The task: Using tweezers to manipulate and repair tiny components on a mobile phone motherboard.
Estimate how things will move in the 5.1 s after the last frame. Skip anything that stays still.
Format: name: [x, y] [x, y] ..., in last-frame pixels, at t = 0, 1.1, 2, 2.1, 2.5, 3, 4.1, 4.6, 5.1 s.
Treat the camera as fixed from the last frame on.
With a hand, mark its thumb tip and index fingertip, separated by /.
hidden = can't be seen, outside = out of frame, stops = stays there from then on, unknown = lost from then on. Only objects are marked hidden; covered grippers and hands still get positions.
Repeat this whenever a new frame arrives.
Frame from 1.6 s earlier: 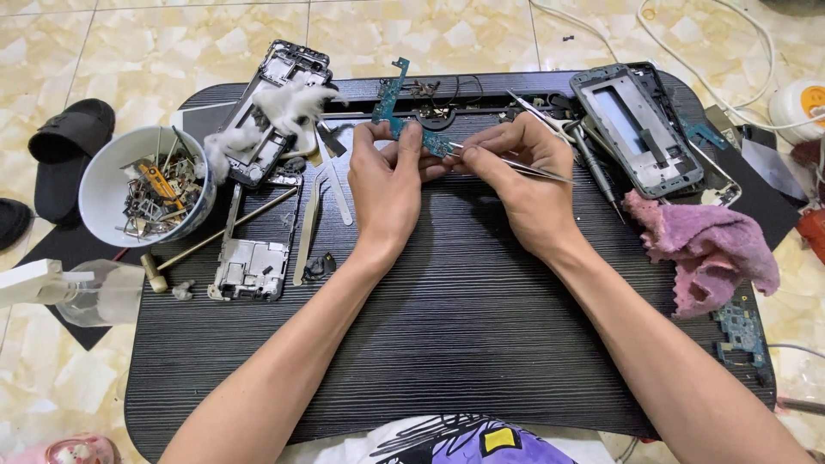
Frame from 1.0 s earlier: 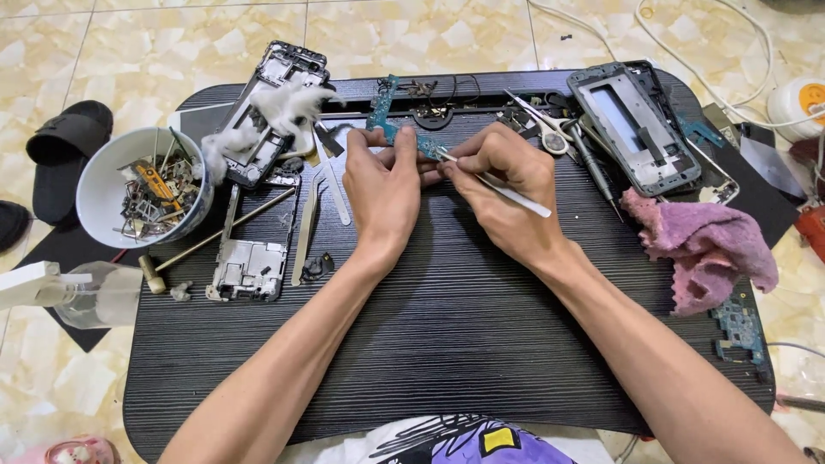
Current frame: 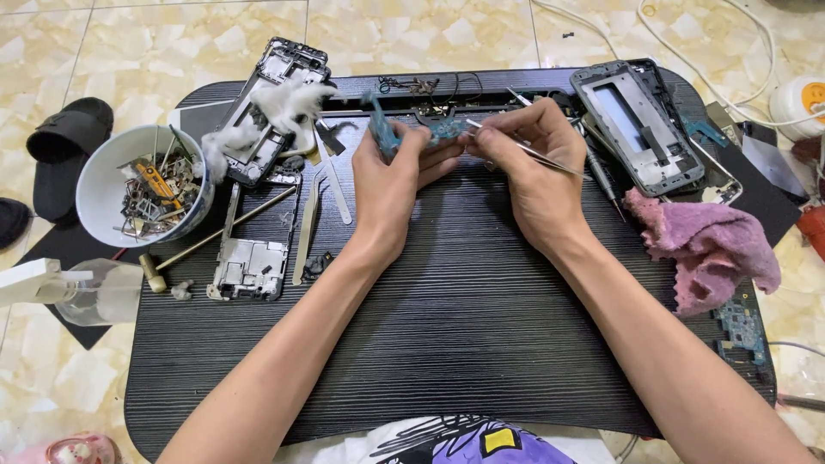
teal phone motherboard: [406, 134] [466, 160] [459, 166] [459, 166] [448, 158] [443, 156] [439, 149] stops
left hand: [430, 125]/[420, 130] [466, 179]/[484, 145] [470, 160]/[469, 169] [471, 159]/[466, 168] [468, 163]/[446, 158] [462, 155]/[434, 171] [451, 147]/[438, 175] [457, 143]/[444, 173] [454, 144]/[444, 171]
right hand: [479, 129]/[497, 125] [498, 121]/[515, 120] [490, 134]/[506, 130] [493, 132]/[507, 130] [492, 135]/[510, 132] [484, 140]/[504, 137] [459, 152]/[484, 152] [473, 141]/[494, 142] [474, 143]/[496, 144]

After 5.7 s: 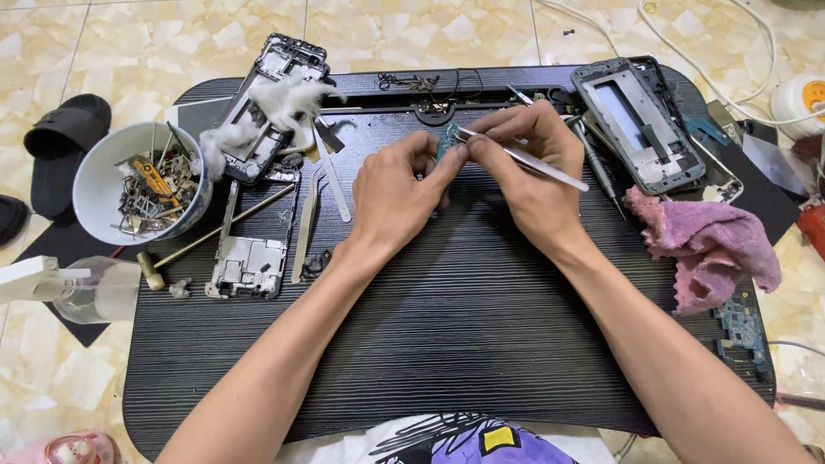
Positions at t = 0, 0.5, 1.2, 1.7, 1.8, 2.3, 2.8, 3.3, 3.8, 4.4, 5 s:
teal phone motherboard: [443, 146] [457, 166] [483, 163] [483, 164] [483, 164] [482, 164] [477, 168] [475, 169] [470, 172] [482, 164] [466, 168]
silver straight tweezers: [522, 157] [528, 143] [528, 149] [522, 151] [523, 151] [515, 155] [507, 172] [504, 176] [486, 185] [519, 146] [496, 174]
left hand: [462, 146]/[449, 173] [469, 141]/[484, 150] [462, 144]/[451, 136] [457, 144]/[457, 139] [457, 144]/[457, 139] [450, 139]/[456, 139] [443, 145]/[449, 144] [433, 134]/[446, 144] stops
right hand: [472, 137]/[492, 138] [487, 127]/[505, 126] [484, 130]/[503, 128] [474, 134]/[491, 130] [475, 136]/[492, 132] [480, 132]/[497, 131] [459, 145]/[477, 155] [458, 148]/[473, 157] [451, 155]/[457, 169] [484, 134]/[510, 127] [464, 148]/[484, 163]

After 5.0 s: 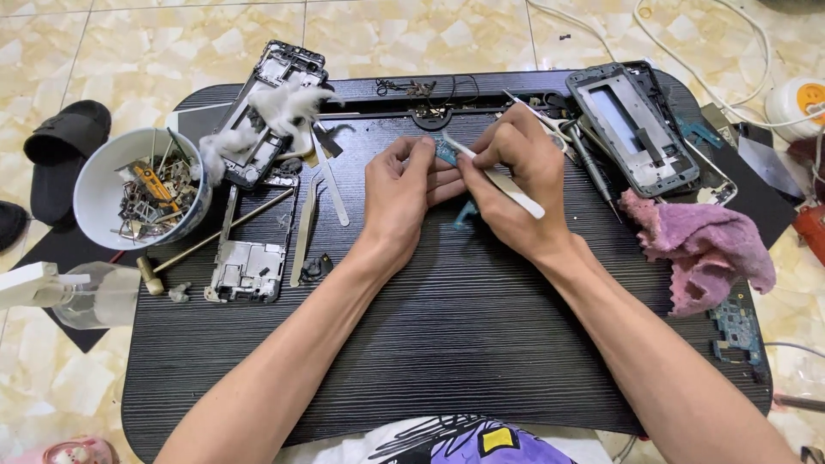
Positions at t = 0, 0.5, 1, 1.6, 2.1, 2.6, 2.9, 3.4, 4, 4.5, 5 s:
teal phone motherboard: [464, 170] [474, 167] [474, 168] [458, 175] [469, 167] [456, 170] [462, 167] [479, 161] stops
silver straight tweezers: [492, 175] [516, 148] [513, 148] [480, 186] [517, 151] [519, 144] [517, 145] [517, 144] [514, 144] [514, 142] [514, 159]
left hand: [427, 138]/[441, 147] [425, 136]/[441, 143] [428, 135]/[445, 143] [427, 141]/[439, 149] [420, 139]/[435, 139] [424, 136]/[436, 132] [415, 138]/[426, 134] [421, 138]/[428, 142] [439, 151]/[442, 124] [443, 149]/[444, 127] [444, 155]/[443, 132]
right hand: [462, 150]/[481, 165] [480, 132]/[510, 134] [476, 134]/[504, 134] [449, 157]/[468, 176] [481, 129]/[500, 129] [487, 126]/[496, 127] [482, 129]/[494, 128] [476, 132]/[494, 125] [480, 135]/[498, 129] [479, 131]/[497, 132] [470, 145]/[491, 145]

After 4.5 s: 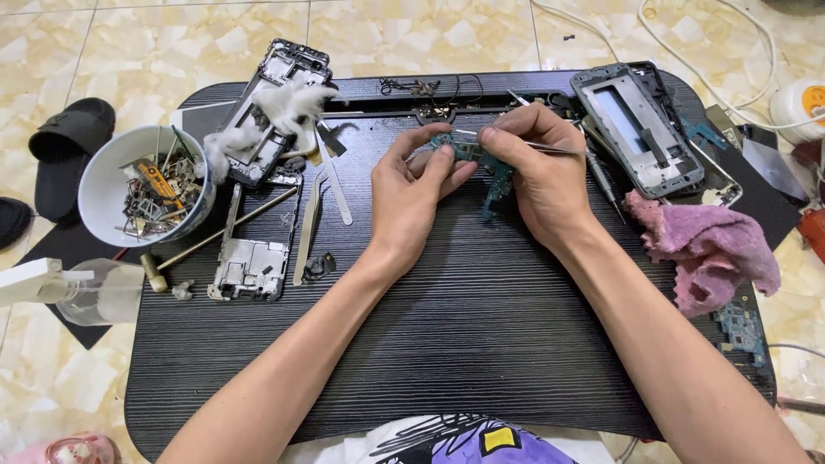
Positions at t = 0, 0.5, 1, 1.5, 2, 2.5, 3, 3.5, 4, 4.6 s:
silver straight tweezers: [517, 143] [517, 159] [512, 152] [515, 148] [515, 147] [516, 155] [509, 163] [514, 155] [505, 173] [511, 158]
right hand: [482, 132]/[500, 133] [473, 146]/[494, 145] [479, 136]/[493, 136] [478, 135]/[500, 137] [483, 133]/[503, 133] [472, 142]/[496, 137] [467, 142]/[493, 147] [474, 139]/[495, 145] [462, 148]/[486, 159] [472, 142]/[495, 148]

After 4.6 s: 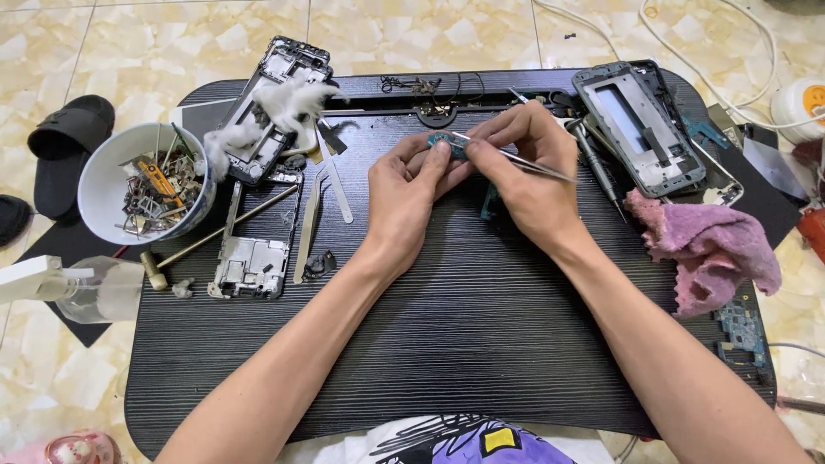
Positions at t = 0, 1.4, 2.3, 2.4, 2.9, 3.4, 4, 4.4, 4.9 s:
teal phone motherboard: [477, 160] [478, 167] [467, 175] [468, 176] [470, 173] [467, 169] [463, 171] stops
silver straight tweezers: [513, 157] [539, 143] [542, 140] [542, 141] [538, 142] stops
left hand: [443, 142]/[449, 135] [447, 146]/[445, 127] [479, 160]/[458, 116] [480, 168]/[461, 117] [478, 169]/[464, 120] [475, 164]/[463, 119] stops
right hand: [473, 141]/[497, 147] [499, 115]/[522, 129] [491, 134]/[503, 126] [492, 136]/[504, 126] [486, 140]/[499, 130] [484, 136]/[500, 132] stops

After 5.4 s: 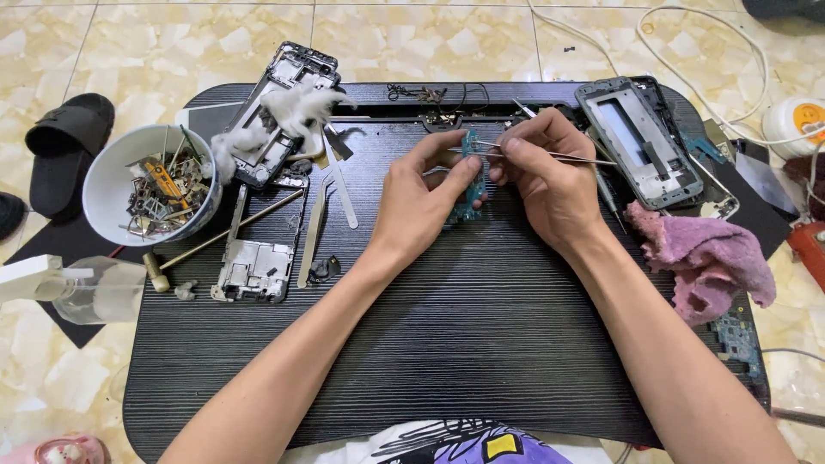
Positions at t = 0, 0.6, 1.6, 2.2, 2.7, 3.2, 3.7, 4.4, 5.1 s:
teal phone motherboard: [472, 178] [474, 179] [475, 179] [475, 181] [473, 181] [477, 179] [463, 168] [457, 169] [428, 147]
silver straight tweezers: [544, 155] [550, 151] [544, 151] [547, 148] [545, 150] [525, 152] [499, 147] [467, 205] [445, 307]
left hand: [477, 159]/[466, 132] [478, 160]/[469, 134] [472, 156]/[461, 132] [479, 159]/[469, 132] [483, 155]/[473, 133] [469, 152]/[452, 134] [441, 144]/[420, 131] [444, 143]/[427, 123] [407, 134]/[387, 119]
right hand: [505, 140]/[513, 139] [514, 136]/[524, 134] [504, 136]/[514, 134] [513, 133]/[521, 132] [510, 136]/[520, 133] [496, 139]/[501, 136] [511, 150]/[486, 133] [493, 181]/[470, 151] [456, 265]/[440, 252]

